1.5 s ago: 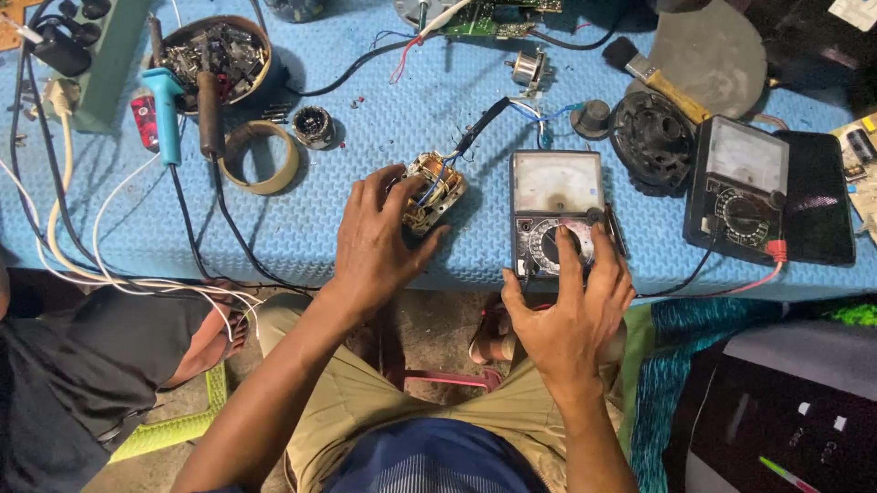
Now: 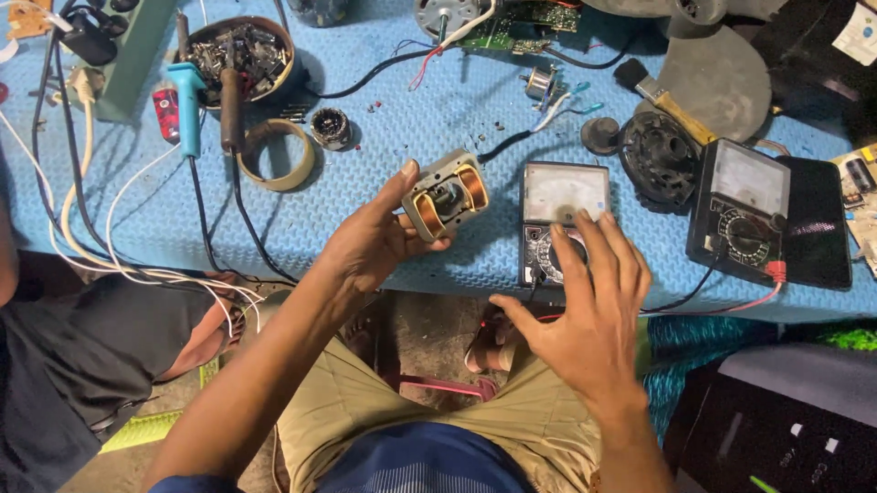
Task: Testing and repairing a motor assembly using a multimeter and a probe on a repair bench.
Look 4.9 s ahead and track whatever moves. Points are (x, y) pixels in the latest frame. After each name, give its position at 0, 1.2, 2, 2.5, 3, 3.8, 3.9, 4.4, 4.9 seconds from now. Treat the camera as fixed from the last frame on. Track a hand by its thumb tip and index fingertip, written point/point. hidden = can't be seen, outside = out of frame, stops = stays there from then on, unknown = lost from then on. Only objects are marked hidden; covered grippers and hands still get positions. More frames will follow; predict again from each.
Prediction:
motor stator with copper coils: (447, 196) (440, 187) (437, 181) (427, 176) stops
left hand: (412, 170)/(441, 175) (414, 191)/(436, 187) (418, 184)/(434, 181) (399, 175)/(420, 182) (402, 180)/(412, 189) (400, 178)/(421, 173) (398, 178)/(423, 173) (401, 174)/(413, 182) (403, 174)/(421, 175)
right hand: (493, 294)/(552, 231) (466, 218)/(461, 138) (456, 219)/(456, 128) (643, 47)/(648, 28) (548, 112)/(541, 47) (531, 107)/(549, 34) (532, 107)/(545, 41) (531, 102)/(543, 54) (530, 106)/(541, 45)

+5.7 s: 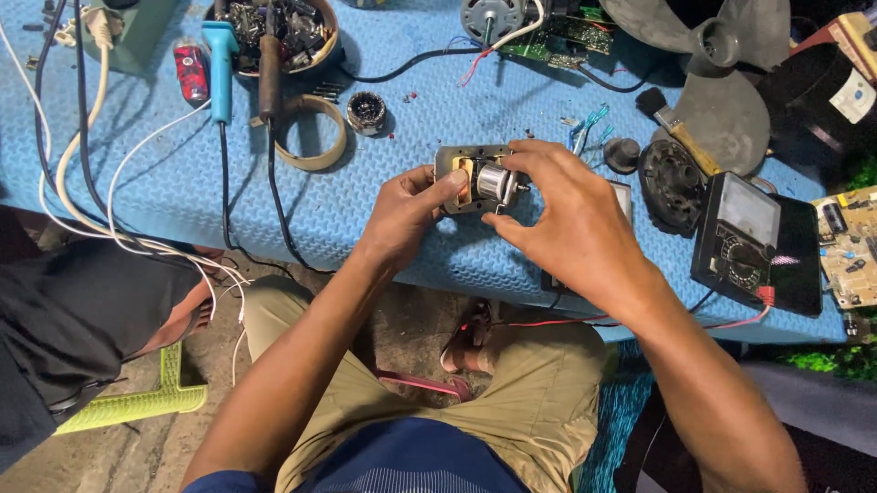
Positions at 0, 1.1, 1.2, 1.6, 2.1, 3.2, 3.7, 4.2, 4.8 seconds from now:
left hand: (461, 179)/(464, 179) (470, 185)/(462, 178) (472, 183)/(463, 179) (467, 179)/(462, 179) (470, 182)/(462, 179) (472, 183)/(463, 181) (468, 183)/(460, 176) (473, 193)/(462, 178) (475, 202)/(462, 181)
right hand: (491, 219)/(503, 159) (486, 220)/(487, 168) (485, 221)/(485, 170) (479, 218)/(478, 167) (489, 215)/(491, 165) (486, 214)/(493, 164) (482, 221)/(512, 173) (490, 215)/(505, 174) (493, 218)/(504, 181)

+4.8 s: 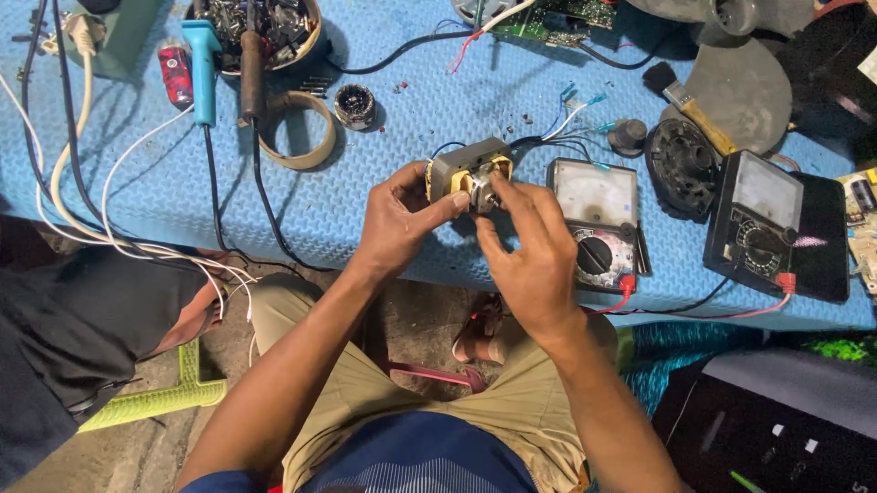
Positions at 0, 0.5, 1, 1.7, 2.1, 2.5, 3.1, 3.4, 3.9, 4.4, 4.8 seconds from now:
right hand: (486, 213)/(494, 173) (491, 210)/(510, 179) (498, 207)/(504, 194) (494, 205)/(498, 195) (482, 210)/(499, 188) (478, 208)/(502, 182) (481, 210)/(503, 189) (483, 210)/(503, 191) (483, 208)/(501, 183) (480, 206)/(493, 183) (480, 203)/(488, 177)

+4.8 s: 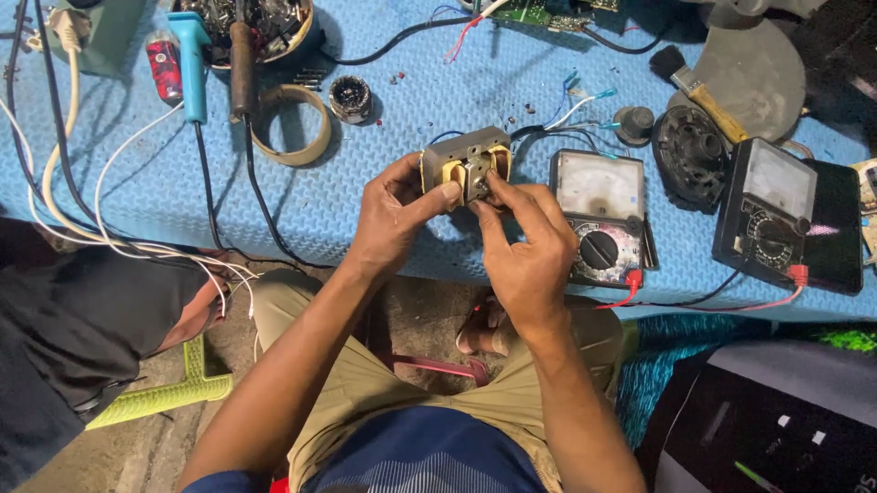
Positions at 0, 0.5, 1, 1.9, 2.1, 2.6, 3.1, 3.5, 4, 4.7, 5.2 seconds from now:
motor stator with copper coils: (466, 163) (455, 161) (452, 161) (444, 162) (437, 159) (420, 149) (419, 151) (458, 183) (459, 183) (456, 186) (453, 189)
silver rotor with shaft and bracket: (477, 175) (461, 170) (462, 170) (447, 167) (440, 161) (420, 154) (418, 152) (476, 192) (475, 191) (465, 195) (458, 200)
analog multimeter with worn pale dial: (599, 219) (599, 219) (599, 219) (605, 226) (626, 217) (851, 213) (829, 184) (788, 183) (782, 188) (804, 189) (804, 189)
left hand: (458, 190)/(446, 161) (465, 194)/(438, 154) (459, 184)/(441, 162) (456, 181)/(434, 156) (441, 166)/(427, 153) (410, 161)/(416, 138) (408, 166)/(404, 149) (470, 207)/(446, 169) (469, 208)/(445, 172) (463, 210)/(437, 173) (461, 219)/(429, 164)
right hand: (482, 199)/(489, 173) (470, 194)/(478, 170) (469, 200)/(478, 173) (553, 254)/(607, 229) (610, 268)/(655, 232) (847, 288)/outside (809, 218)/(872, 192) (771, 209)/(790, 219) (750, 222)/(782, 220) (682, 276)/(699, 263) (560, 266)/(568, 251)

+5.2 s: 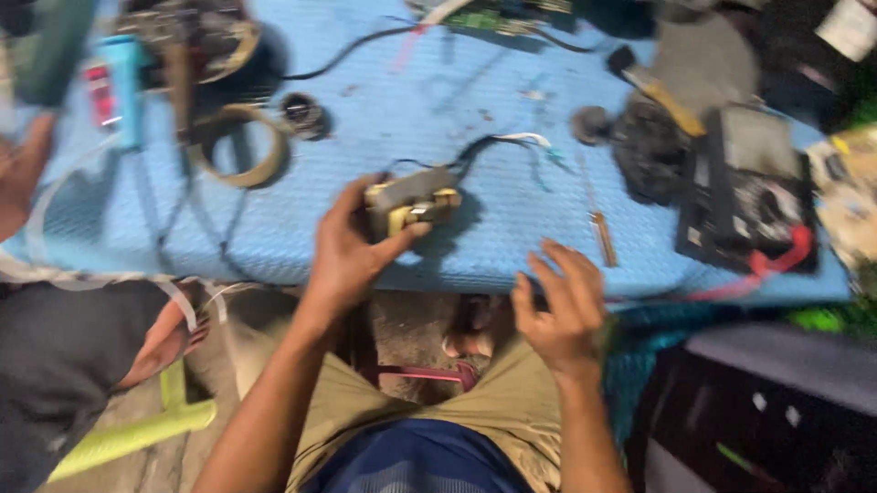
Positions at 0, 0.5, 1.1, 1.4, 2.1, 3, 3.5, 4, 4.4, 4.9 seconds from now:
motor stator with copper coils: (414, 201) (408, 200) (410, 198) (409, 198) (408, 195) (410, 189) (423, 185) (472, 159) (468, 166) (466, 168)
silver rotor with shaft and bracket: (419, 212) (416, 209) (419, 208) (417, 207) (418, 202) (419, 195) (427, 187) (486, 164) (479, 174) (478, 178)
round black plastic motor cover: (647, 148) (647, 148) (671, 132) (636, 130) (620, 71) (643, 146) stops
left hand: (424, 231)/(388, 177) (421, 232)/(385, 177) (417, 229)/(385, 174) (417, 225)/(387, 175) (415, 222)/(384, 174) (417, 216)/(379, 168) (427, 200)/(399, 162) (482, 182)/(454, 122) (476, 192)/(451, 126) (474, 195)/(453, 127)
right hand: (524, 273)/(532, 258) (541, 265)/(545, 255) (650, 154)/(670, 142) (611, 165)/(637, 144) (580, 98)/(588, 73) (466, 222)/(445, 205) (443, 220)/(448, 144) (480, 180)/(486, 126) (484, 191)/(474, 134) (483, 196)/(475, 142)

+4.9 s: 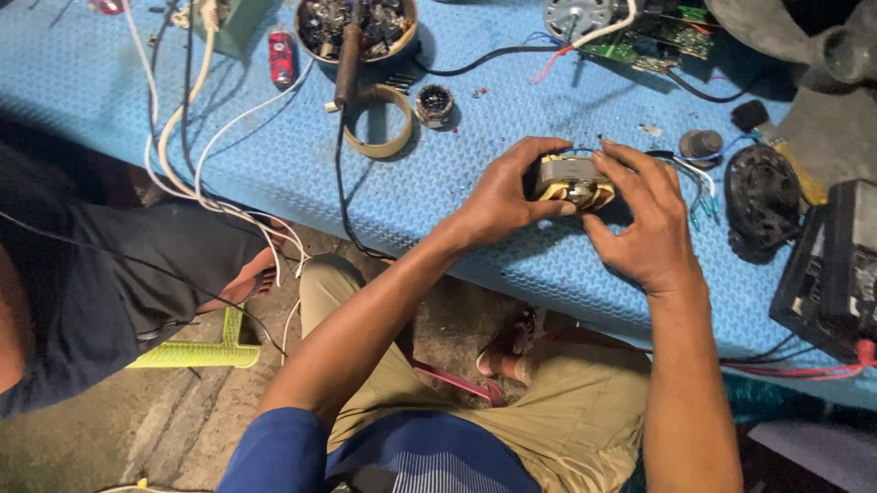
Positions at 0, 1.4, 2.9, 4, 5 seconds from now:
roll of brown tape: (378, 120) (352, 121) stops
left hand: (573, 209)/(570, 141) (370, 152)/(380, 137) (563, 207)/(567, 135) (564, 199)/(556, 120) (527, 207)/(528, 190)
right hand: (583, 210)/(595, 156) (592, 209)/(591, 159) (646, 188)/(652, 147) (676, 161)/(666, 166) (682, 158)/(676, 149)

